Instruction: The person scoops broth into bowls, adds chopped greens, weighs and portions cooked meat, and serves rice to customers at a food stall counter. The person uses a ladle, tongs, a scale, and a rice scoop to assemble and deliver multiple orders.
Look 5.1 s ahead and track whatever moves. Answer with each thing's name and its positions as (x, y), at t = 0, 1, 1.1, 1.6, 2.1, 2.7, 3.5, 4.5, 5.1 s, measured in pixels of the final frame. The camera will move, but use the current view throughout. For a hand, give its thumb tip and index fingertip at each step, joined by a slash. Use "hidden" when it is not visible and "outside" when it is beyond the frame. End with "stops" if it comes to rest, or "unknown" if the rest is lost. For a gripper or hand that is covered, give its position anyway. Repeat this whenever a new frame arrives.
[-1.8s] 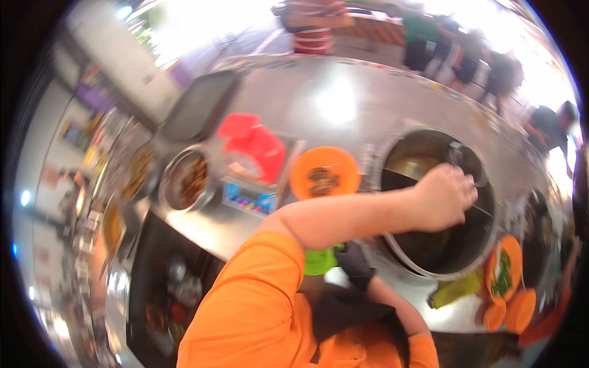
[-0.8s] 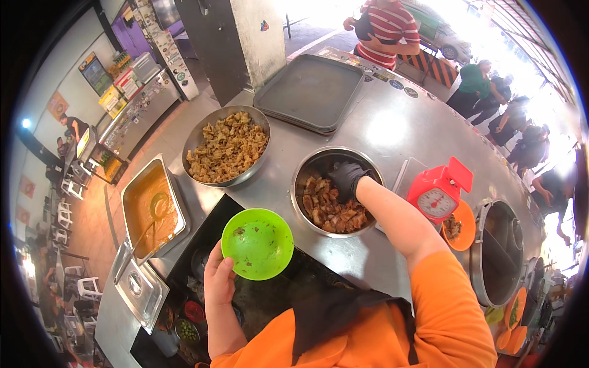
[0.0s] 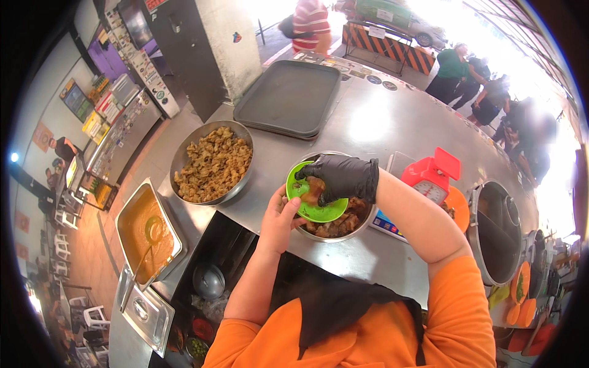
green plastic bowl: (316, 193) (447, 153) (447, 153) (450, 157) (450, 157) (450, 157) (450, 157) (457, 159) (464, 225)
orange serving bowl with meat: (457, 209) (457, 209) (457, 209) (457, 209) (457, 209) (457, 209) (457, 209) (457, 209) (436, 234)
handful of browned meat: (313, 191) (448, 158) (448, 158) (453, 159) (453, 159) (453, 159) (453, 159) hidden hidden
handful of golden fried meat: hidden hidden hidden hidden hidden hidden (211, 171) (448, 159) (454, 221)
left hand: (296, 198)/(290, 184) (431, 137)/(431, 143) (428, 135)/(428, 144) (381, 141)/(381, 131) (234, 282)/(224, 272) (223, 287)/(216, 280) (223, 277)/(218, 269) (435, 154)/(432, 144) (449, 231)/(442, 208)
right hand: (325, 194)/(306, 176) (466, 157)/(462, 148) (465, 155)/(462, 147) (445, 116)/(451, 90) (202, 191)/(183, 178) (203, 181)/(197, 180) (207, 184)/(204, 176) (488, 191)/(492, 181) (448, 245)/(447, 234)

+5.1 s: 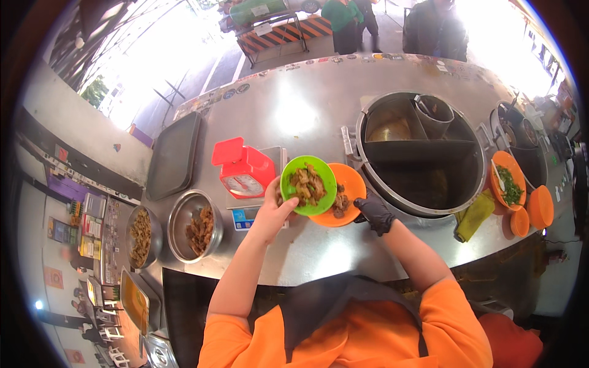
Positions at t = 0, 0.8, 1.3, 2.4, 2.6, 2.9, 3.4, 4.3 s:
green plastic bowl: (308, 185) (266, 249) stops
orange serving bowl with meat: (339, 195) (356, 218) (467, 235) (534, 216) (538, 222) (550, 223) (554, 177) (538, 163)
metal tongs: (421, 105) (421, 105) (421, 105) (427, 113) (443, 115) (466, 118) (497, 124) (502, 126)
handful of golden fried meat: (307, 184) (357, 220) (463, 235) (526, 219) (530, 223) (544, 225) (549, 181) (533, 167)
left hand: (296, 200)/(285, 179) (251, 266)/(242, 257) (324, 277)/(339, 269) (433, 105)/(434, 98) (419, 112)/(413, 109) (403, 106)/(399, 105) (500, 122)/(494, 118) (500, 123)/(495, 121)
right hand: (353, 200)/(350, 189) (378, 231)/(374, 214) (476, 265)/(477, 249) (540, 246)/(538, 234) (545, 245)/(540, 233) (556, 243)/(552, 235) (560, 193)/(556, 187) (546, 173)/(539, 168)

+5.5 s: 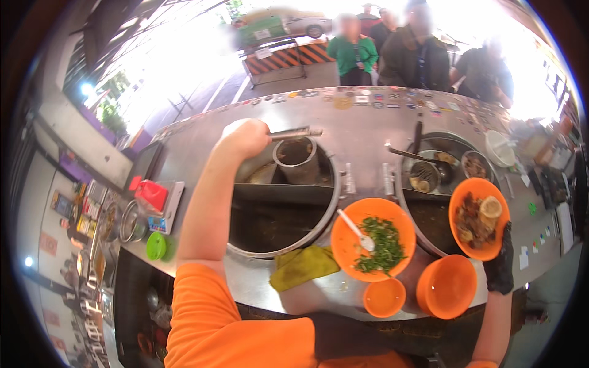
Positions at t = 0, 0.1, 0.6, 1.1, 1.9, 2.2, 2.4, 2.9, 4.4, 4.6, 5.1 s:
orange serving bowl with meat: (480, 219) (472, 226) (353, 260) (301, 284) (315, 295) (329, 301) (336, 302) (325, 300) (303, 258) stops
metal tongs: (293, 133) (272, 145) (263, 163) (257, 177) stops
long metal ladle: hidden hidden hidden hidden hidden (250, 229) (268, 232) (270, 202) (214, 192) stops
marrow bone: (491, 211) (485, 216) (385, 253) (326, 282) (335, 293) (354, 302) (362, 301) (349, 296) (317, 251) stops
left hand: (268, 140)/(267, 137) (248, 148)/(247, 148) (267, 174)/(266, 167) (225, 200)/(224, 194) (267, 199)/(270, 201) (245, 238)/(253, 236) (269, 233)/(274, 230) (278, 200)/(284, 201) (145, 134)/(152, 133) stops
right hand: (507, 227)/(492, 214) (502, 234)/(488, 222) (392, 277)/(384, 255) (331, 298)/(325, 279) (348, 316)/(342, 296) (360, 322)/(357, 300) (361, 322)/(361, 301) (355, 319)/(350, 299) (336, 271)/(331, 254) (335, 272)/(330, 256) (336, 274)/(332, 259)

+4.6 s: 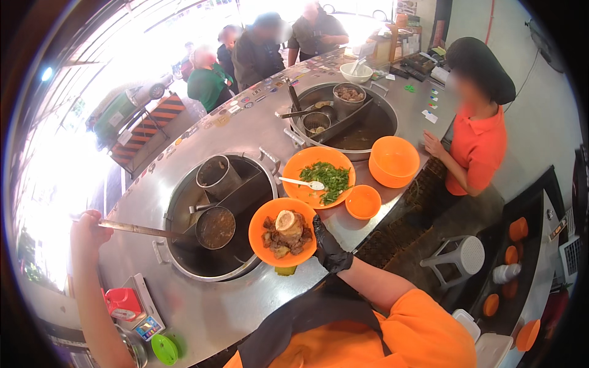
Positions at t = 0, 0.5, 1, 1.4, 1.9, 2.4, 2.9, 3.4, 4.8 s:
orange serving bowl with meat: (284, 232) (286, 232) (287, 232) (301, 211) (320, 203) (284, 221) (264, 223) (261, 225) (264, 230)
long metal ladle: (177, 235) (176, 237) (175, 239) (178, 242) (174, 240) (158, 235) (151, 219) (149, 215) (148, 231)
marrow bone: (288, 224) (289, 223) (290, 224) (307, 201) (327, 193) (288, 211) (266, 213) (265, 214) (266, 220)
left hand: (90, 215)/(96, 212) (92, 217)/(97, 214) (92, 219)/(97, 216) (95, 220)/(101, 217) (99, 217)/(105, 216) (80, 207)/(88, 205) (69, 184)/(79, 181) (84, 192)/(99, 191) (85, 284)/(89, 280)
right hand: (315, 217)/(301, 214) (317, 218)/(303, 215) (318, 218)/(304, 215) (337, 198)/(320, 194) (357, 191)/(340, 187) (315, 207)/(298, 206) (290, 211)/(273, 210) (287, 213)/(270, 211) (292, 213)/(276, 214)

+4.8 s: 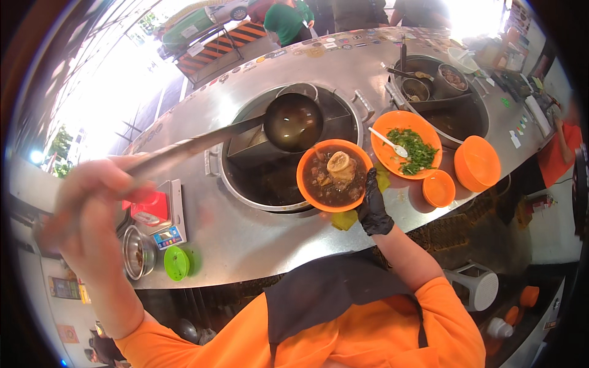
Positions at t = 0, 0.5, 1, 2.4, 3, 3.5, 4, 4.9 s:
orange serving bowl with meat: (335, 175) (361, 189) (407, 206) (450, 201) (444, 189) (444, 189) (446, 187) (412, 182)
long metal ladle: (225, 134) (251, 184) (273, 204) (263, 167) (263, 167) (263, 167) (263, 167) hidden
white plastic spoon: (393, 144) (393, 144) (393, 144) (392, 142) (419, 132) (398, 131) (419, 129) (397, 137)
marrow bone: (341, 166) (367, 179) (415, 200) (458, 195) (451, 182) (450, 182) (451, 179) (417, 167)
spoonful of chopped greens: hidden hidden hidden hidden (432, 134) (437, 190) (438, 189) (411, 189)
left hand: (108, 190)/(117, 184) (245, 184)/(250, 184) (261, 224)/(270, 207) (379, 146)/(380, 138) (410, 136)/(413, 130) (388, 134)/(391, 128) (411, 131)/(413, 124) (103, 158)/(102, 150)
right hand: (370, 169)/(353, 163) (401, 191)/(387, 180) (441, 221)/(428, 207) (482, 209)/(468, 199) (478, 195)/(463, 185) (478, 193)/(463, 184) (478, 192)/(464, 183) (427, 166)/(411, 159)

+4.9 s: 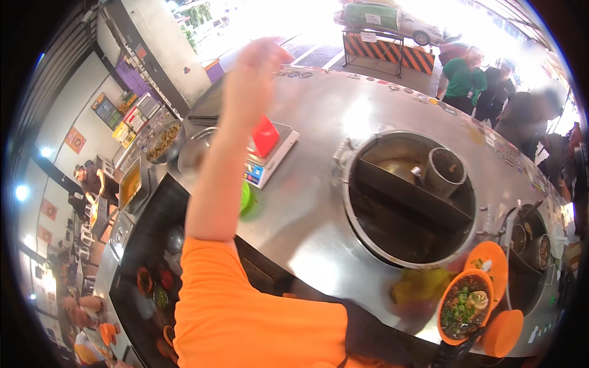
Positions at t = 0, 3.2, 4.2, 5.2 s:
orange serving bowl with meat: (465, 306) outside outside outside
dark gray serving tray: (208, 103) hidden hidden outside
marrow bone: (478, 300) outside outside outside
spoonful of chopped greens: (459, 311) (192, 367) (180, 367) outside
left hand: (279, 55)/(280, 46) (116, 361)/(113, 364) unknown
right hand: (484, 305)/(479, 290) outside (159, 367)/outside outside

